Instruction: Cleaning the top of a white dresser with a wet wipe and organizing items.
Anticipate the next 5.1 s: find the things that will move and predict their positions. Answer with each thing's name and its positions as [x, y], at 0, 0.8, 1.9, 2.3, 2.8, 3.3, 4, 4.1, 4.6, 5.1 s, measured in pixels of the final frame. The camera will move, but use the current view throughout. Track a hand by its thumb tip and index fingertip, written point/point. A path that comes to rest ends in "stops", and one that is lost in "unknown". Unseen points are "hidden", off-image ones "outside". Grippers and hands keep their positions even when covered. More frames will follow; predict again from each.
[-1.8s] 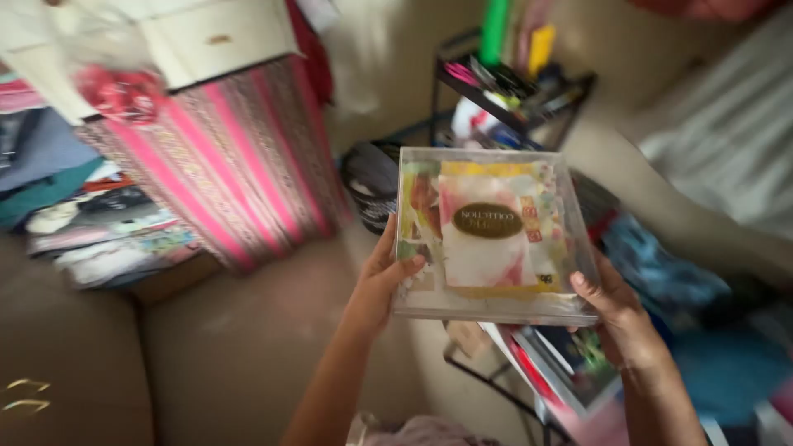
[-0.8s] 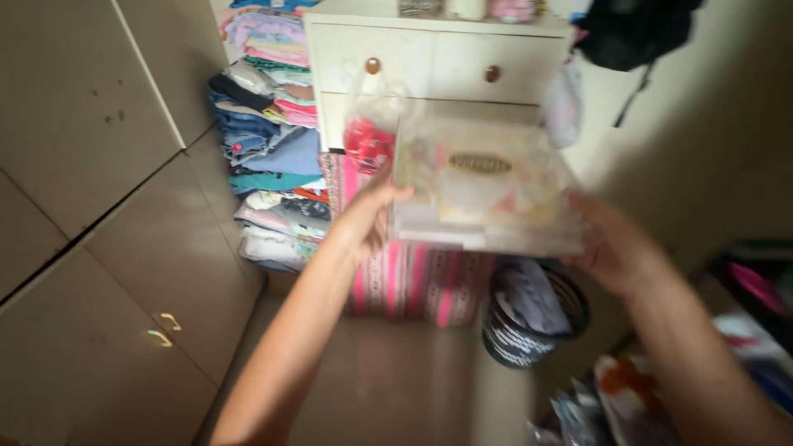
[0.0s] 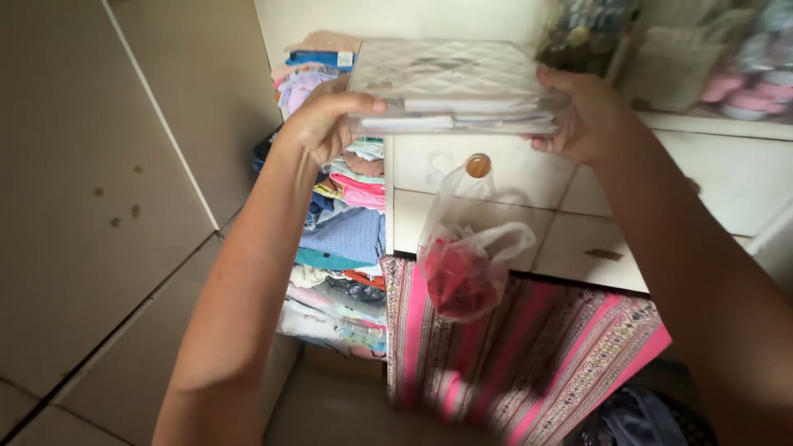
clear flat plastic chocolate box: [452, 84] [412, 62] [454, 42] [451, 43] [451, 43] [464, 46] stops
blue-lidded jar of coins: [582, 35] [582, 35] [582, 35] [582, 35] [582, 35] [582, 35] [559, 38] [552, 38] [533, 26] outside
left hand: [378, 105]/[389, 80] [377, 81]/[366, 42] [420, 53]/[412, 39] [416, 52]/[411, 42] [419, 58]/[414, 40] [448, 35]/outside [550, 32]/[564, 25] [539, 27]/[564, 20] [546, 4]/outside outside
right hand: [541, 65]/[530, 81] [444, 94]/[477, 60] [495, 60]/[501, 43] [498, 59]/[501, 45] [494, 69]/[500, 48] [490, 2]/outside [532, 62]/[616, 3] [529, 69]/[608, 8] [515, 36]/outside outside

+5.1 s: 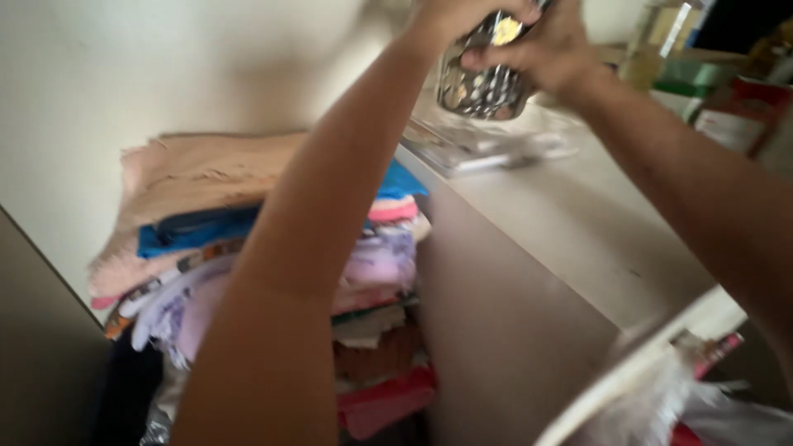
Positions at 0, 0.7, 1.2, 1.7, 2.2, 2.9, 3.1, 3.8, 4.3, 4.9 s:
blue-lidded jar of coins: [492, 56] [421, 47] [432, 32] stops
blue-lidded jar with white paper: outside outside outside outside outside outside [743, 45] [516, 31] [503, 32] [495, 44]
left hand: [521, 16]/[505, 14] [448, 17]/[424, 21] [449, 35]/outside [788, 72]/outside outside outside/[758, 9] [792, 5]/[735, 1] [508, 67]/[499, 77] [512, 77]/[500, 90] outside/[761, 79]
right hand: [475, 58]/[511, 8] [402, 61]/[454, 10] [436, 65]/[501, 8] [743, 103]/outside outside [779, 108]/outside [703, 60]/outside [497, 71]/[536, 50] [496, 78]/[534, 48] outside

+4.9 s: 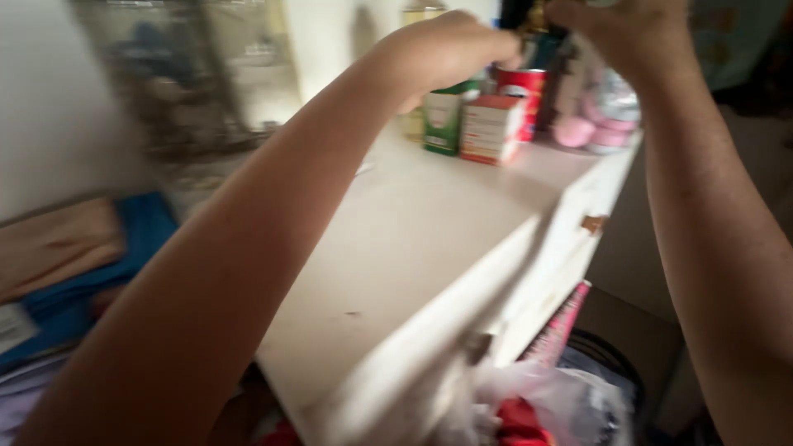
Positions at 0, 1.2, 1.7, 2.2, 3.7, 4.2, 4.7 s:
clear jar with pink items: [603, 87] outside outside outside outside outside outside
left hand: [514, 58]/[503, 66] outside outside outside outside outside [475, 10]/[472, 20]
right hand: [549, 20]/outside outside outside outside outside unknown

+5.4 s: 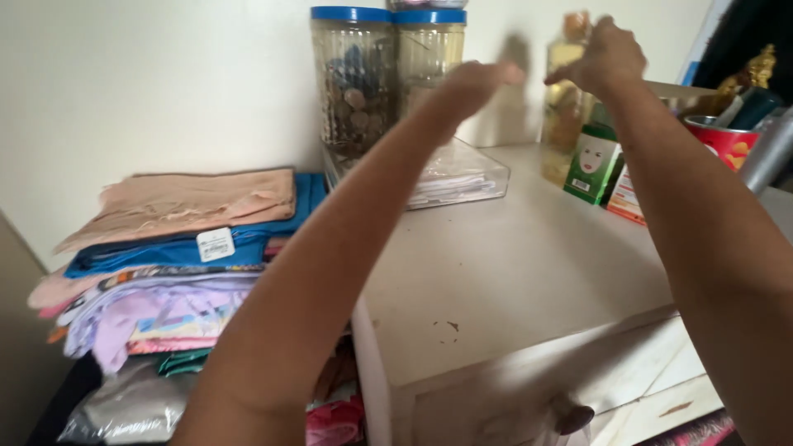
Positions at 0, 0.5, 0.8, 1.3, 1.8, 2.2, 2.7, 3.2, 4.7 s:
tall bottle of yellow liquid: [566, 99] [477, 89] [473, 93] [468, 99] [466, 87] stops
green carton with pale green top pack: [595, 161] [595, 161] [595, 161] [595, 161] [595, 161] [595, 161] [626, 156] [660, 151] [416, 112]
left hand: [517, 79]/[504, 85] [495, 64]/[494, 71] [494, 72]/[490, 64] [490, 80]/[485, 68] [545, 79]/outside [688, 143]/[623, 88] [654, 118]/[610, 91] [652, 129]/[609, 102] [423, 118]/[399, 110]
right hand: [545, 87]/[600, 42] [472, 41]/[484, 34] [465, 46]/[487, 34] [453, 46]/[475, 51] [527, 84]/[553, 41] [761, 88]/[771, 60] [766, 112]/[760, 91] [740, 106]/[735, 87] [435, 75]/[431, 51]

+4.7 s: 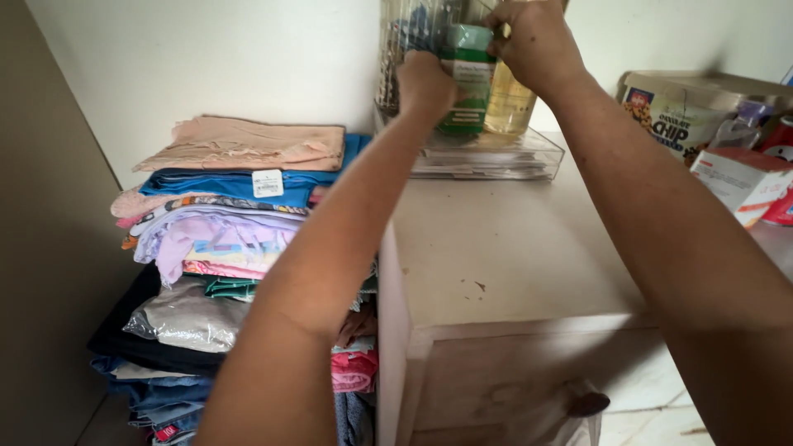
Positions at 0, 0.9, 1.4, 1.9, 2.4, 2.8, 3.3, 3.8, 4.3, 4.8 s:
green carton with pale green top pack: [465, 82] [479, 68] [488, 59] stops
white and orange carton: [741, 183] [741, 183] [741, 213] [659, 128] [483, 116] [480, 109] [476, 105] [509, 114] stops
red Pringles can holding toiletries: [781, 173] [781, 173] [781, 173] [781, 173] [781, 173] [781, 173] [781, 173] [781, 173] outside outside
left hand: [471, 90]/[450, 80] [494, 81]/[487, 23] outside/[717, 145] [655, 123]/[628, 104] [483, 107]/[452, 63] [474, 115]/[454, 104] [471, 121]/[450, 95] [776, 109]/[758, 77] outside outside

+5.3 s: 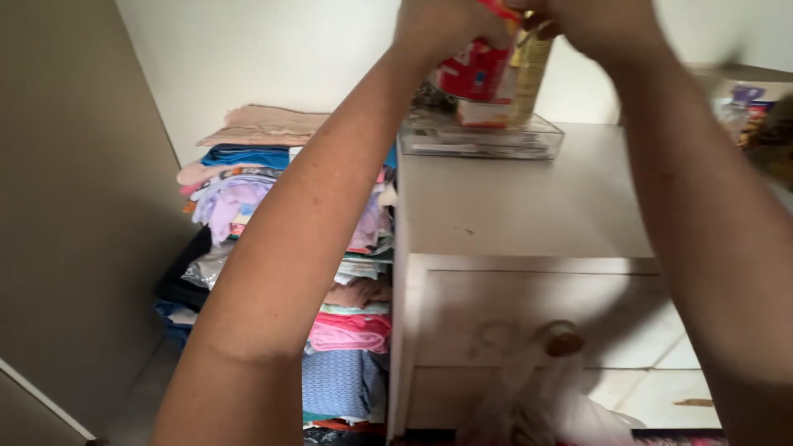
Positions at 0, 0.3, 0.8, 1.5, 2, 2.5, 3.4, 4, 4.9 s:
red Pringles can holding toiletries: [478, 52] [430, 64] [430, 76] [432, 89] stops
steel tumbler holding a white tube: outside outside outside outside outside outside [591, 87] [438, 80] [435, 78]
left hand: [507, 45]/[486, 16] [453, 67]/[418, 28] [450, 78]/[424, 53] [465, 36]/outside outside outside [606, 75]/[590, 37] [446, 81]/[430, 49] [445, 100]/[420, 60]
right hand: outside/[501, 4] [462, 26]/[464, 17] [497, 12]/[486, 3] [496, 22]/[501, 14] outside outside [621, 19]/[631, 20] [437, 51]/[463, 41] [463, 103]/[489, 69]

